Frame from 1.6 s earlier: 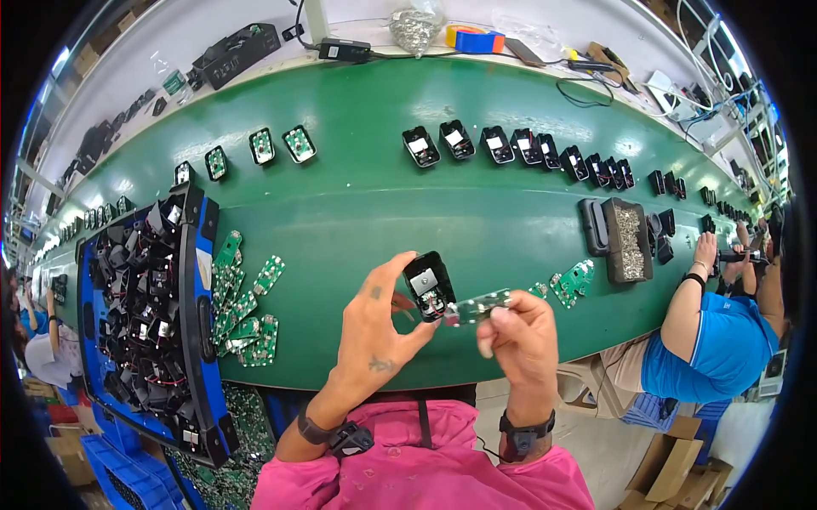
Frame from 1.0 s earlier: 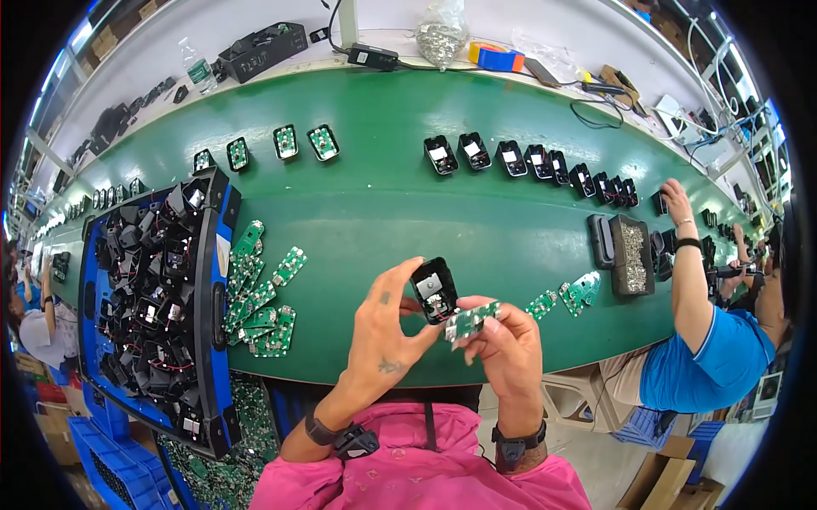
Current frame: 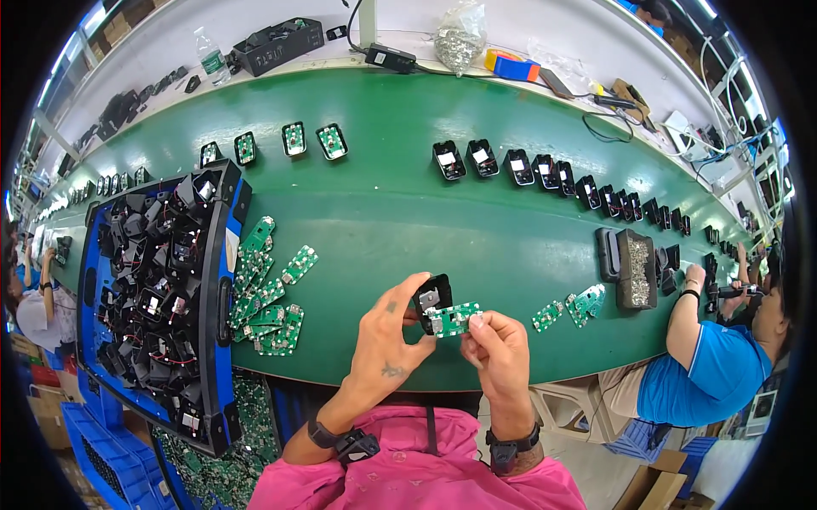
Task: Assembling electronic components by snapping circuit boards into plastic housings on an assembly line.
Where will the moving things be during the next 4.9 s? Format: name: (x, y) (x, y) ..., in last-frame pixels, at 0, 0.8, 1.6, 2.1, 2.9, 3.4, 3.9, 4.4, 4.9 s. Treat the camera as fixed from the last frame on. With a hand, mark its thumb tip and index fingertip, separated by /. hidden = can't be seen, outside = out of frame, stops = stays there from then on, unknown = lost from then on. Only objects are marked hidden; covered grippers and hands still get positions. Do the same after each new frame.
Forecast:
green circuit board: (453, 319) (440, 313) (440, 321) (439, 325) (429, 315) (430, 328) (432, 342) (427, 336) (425, 330)
left hand: (432, 334)/(425, 275) (434, 328)/(434, 283) (428, 334)/(435, 292) (426, 336)/(443, 292) (418, 329)/(430, 289) (431, 343)/(428, 291) (429, 335)/(430, 292) (412, 338)/(415, 291) (406, 334)/(412, 292)
right hand: (473, 318)/(470, 336) (459, 316)/(464, 320) (455, 331)/(457, 327) (455, 335)/(455, 331) (443, 323)/(446, 324) (447, 329)/(448, 333) (444, 336)/(446, 348) (435, 333)/(442, 342) (432, 322)/(437, 331)

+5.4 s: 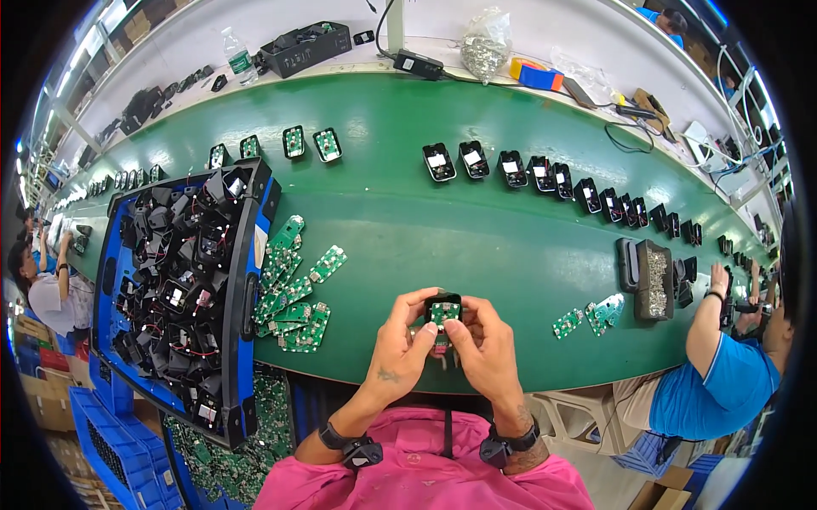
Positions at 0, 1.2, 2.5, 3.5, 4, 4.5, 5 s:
black plastic housing: (443, 319) (453, 412) (447, 352) (438, 331) (433, 274) (355, 154) (343, 152)
green circuit board: (443, 324) (456, 418) (448, 361) (438, 333) (433, 275) (355, 154) (343, 152)
black plastic housing: (438, 162) (438, 162) (438, 162) (438, 162) (438, 162) (438, 162) (454, 225)
left hand: (434, 327)/(432, 291) (442, 396)/(446, 357) (431, 357)/(441, 318) (430, 331)/(434, 307) (424, 272)/(431, 251) (346, 159)/(342, 141) (427, 258)/(428, 195)
right hand: (453, 318)/(456, 313) (462, 408)/(467, 401) (460, 358)/(459, 361) (450, 324)/(453, 303) (440, 272)/(443, 250) (450, 324)/(455, 307) (457, 300)/(461, 294)

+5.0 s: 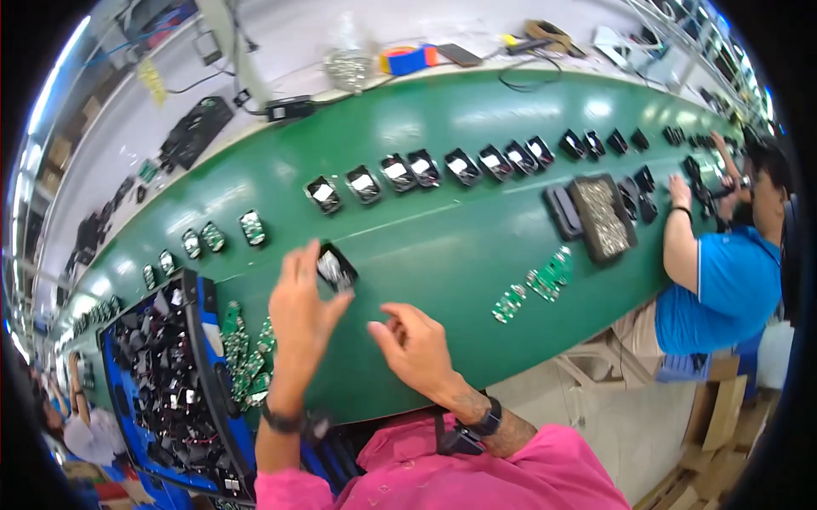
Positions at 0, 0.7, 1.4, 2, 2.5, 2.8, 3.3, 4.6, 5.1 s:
black plastic housing: (336, 266) (404, 349) (405, 353) (409, 358) (400, 355) (404, 353) (395, 345) (375, 343) (377, 349)
green circuit board: (509, 303) (509, 303) (509, 303) (527, 359) (433, 364) (425, 362) (408, 358) (399, 353) (406, 355)
left hand: (340, 296)/(312, 243) (409, 373)/(386, 321) (421, 373)/(390, 325) (424, 375)/(401, 330) (423, 377)/(400, 331) (423, 377)/(411, 332) (414, 365)/(399, 325) (402, 365)/(384, 325) (415, 372)/(397, 323)
right hand: (376, 326)/(380, 318) (439, 351)/(443, 340) (516, 360)/(510, 361) (549, 364)/(540, 370) (455, 357)/(460, 369) (447, 356)/(454, 364) (424, 362)/(418, 353) (422, 365)/(420, 360) (437, 346)/(439, 341)

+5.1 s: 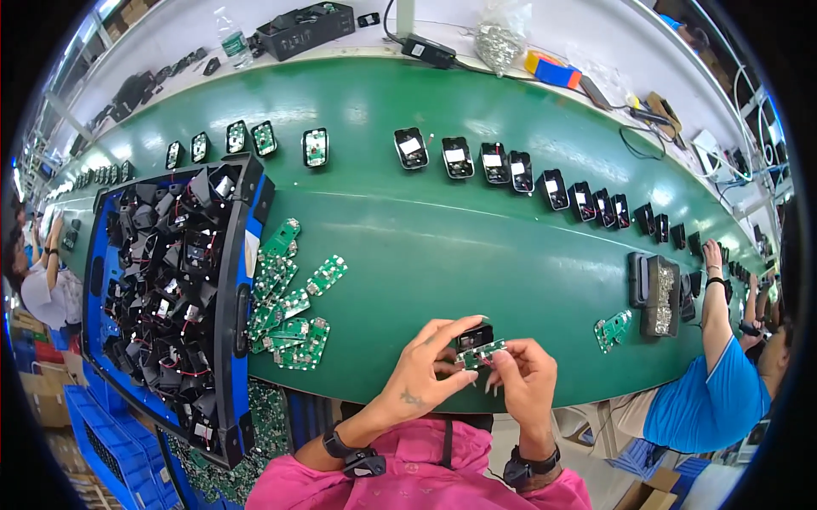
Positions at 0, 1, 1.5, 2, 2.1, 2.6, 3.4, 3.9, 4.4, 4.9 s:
black plastic housing: (474, 340) (481, 329) (464, 336) (463, 339) (464, 338) (455, 331) (363, 199) (320, 138) stops
green circuit board: (481, 354) (476, 358) (466, 354) (461, 344) (462, 343) (454, 333) (361, 198) (320, 138) stops
black plastic housing: (410, 148) (410, 148) (410, 148) (410, 148) (410, 148) (410, 148) (382, 143) (455, 354) (453, 342) (464, 340)
left hand: (471, 373)/(475, 318) (468, 352)/(482, 314) (447, 359)/(465, 318) (453, 351)/(461, 317) (452, 349)/(460, 316) (445, 335)/(455, 306) (372, 150)/(356, 102) (446, 362)/(464, 312) (454, 363)/(450, 301) (471, 364)/(460, 310)
right hand: (498, 354)/(500, 350) (483, 360)/(488, 372) (472, 350)/(479, 359) (469, 344)/(480, 359) (468, 344)/(481, 359) (462, 330)/(466, 301) (449, 342)/(452, 327) (466, 332)/(467, 327) (595, 336)/(618, 320) (594, 340)/(609, 326)

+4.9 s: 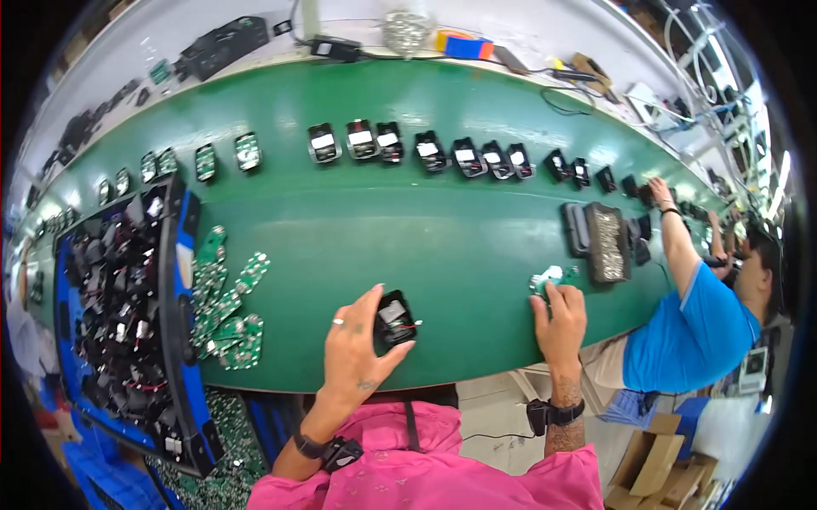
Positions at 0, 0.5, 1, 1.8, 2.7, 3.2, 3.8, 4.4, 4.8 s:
green circuit board: (549, 278) (565, 279) (424, 324) (403, 328) (405, 335) (407, 332) (409, 328) (397, 355) (397, 330)
left hand: (406, 342)/(380, 289) (408, 344)/(379, 288) (410, 345)/(382, 288) (393, 338)/(384, 297) (387, 349)/(391, 309) (393, 354)/(413, 308) (404, 353)/(386, 293) (393, 342)/(388, 299) (378, 342)/(379, 299)
right hand: (538, 300)/(551, 283) (564, 290)/(571, 281) (450, 306)/(441, 323) (418, 341)/(410, 335) (415, 351)/(417, 348) (415, 353)/(415, 350) (426, 328)/(424, 322) (405, 350)/(414, 355) (402, 323)/(413, 332)

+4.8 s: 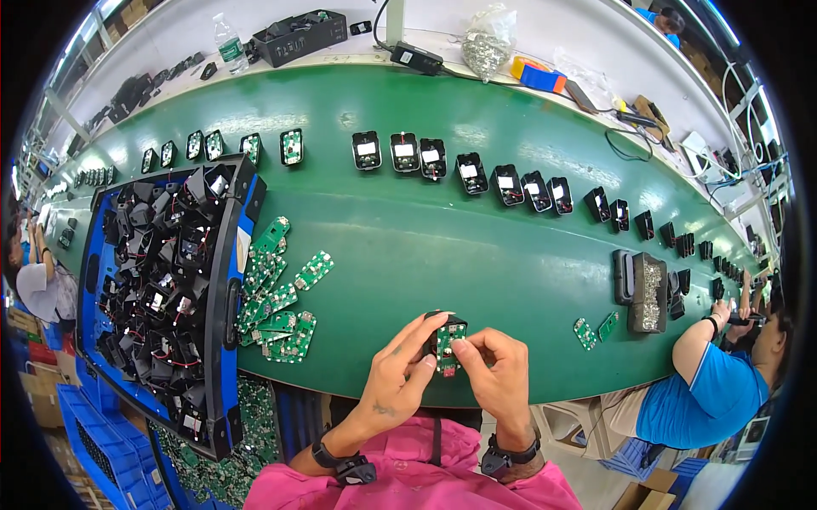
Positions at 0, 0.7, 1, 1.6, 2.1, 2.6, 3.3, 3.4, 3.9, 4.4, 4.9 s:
black plastic housing: (446, 333) (439, 337) (437, 317) (319, 147) (307, 148) stops
green circuit board: (449, 348) (438, 338) (436, 318) (320, 146) (307, 148) stops
black plastic housing: (366, 150) (366, 150) (366, 150) (366, 150) (442, 207) (528, 354) (525, 361) (528, 361) (520, 362) (513, 364) (508, 356)
green circuit board: (585, 334) (585, 334) (585, 334) (585, 334) (584, 335) (556, 361) (500, 363) (500, 361) (491, 359) (480, 360) (482, 358)
left hand: (430, 357)/(441, 316) (427, 337)/(432, 311) (418, 315)/(425, 289) (324, 157)/(317, 123) (394, 227)/(388, 171) (480, 372)/(479, 314) (481, 386)/(481, 325) (481, 386)/(485, 324) (481, 380)/(487, 322) (475, 373)/(485, 332) (469, 368)/(479, 327)
right hand: (457, 342)/(464, 352) (440, 334)/(446, 306) (438, 313)/(439, 287) (437, 335)/(439, 317) (577, 349)/(591, 339) (556, 368)/(561, 363) (493, 379)/(506, 352) (491, 378)/(503, 350) (486, 374)/(494, 350) (482, 371)/(489, 354) (481, 371)/(484, 361)

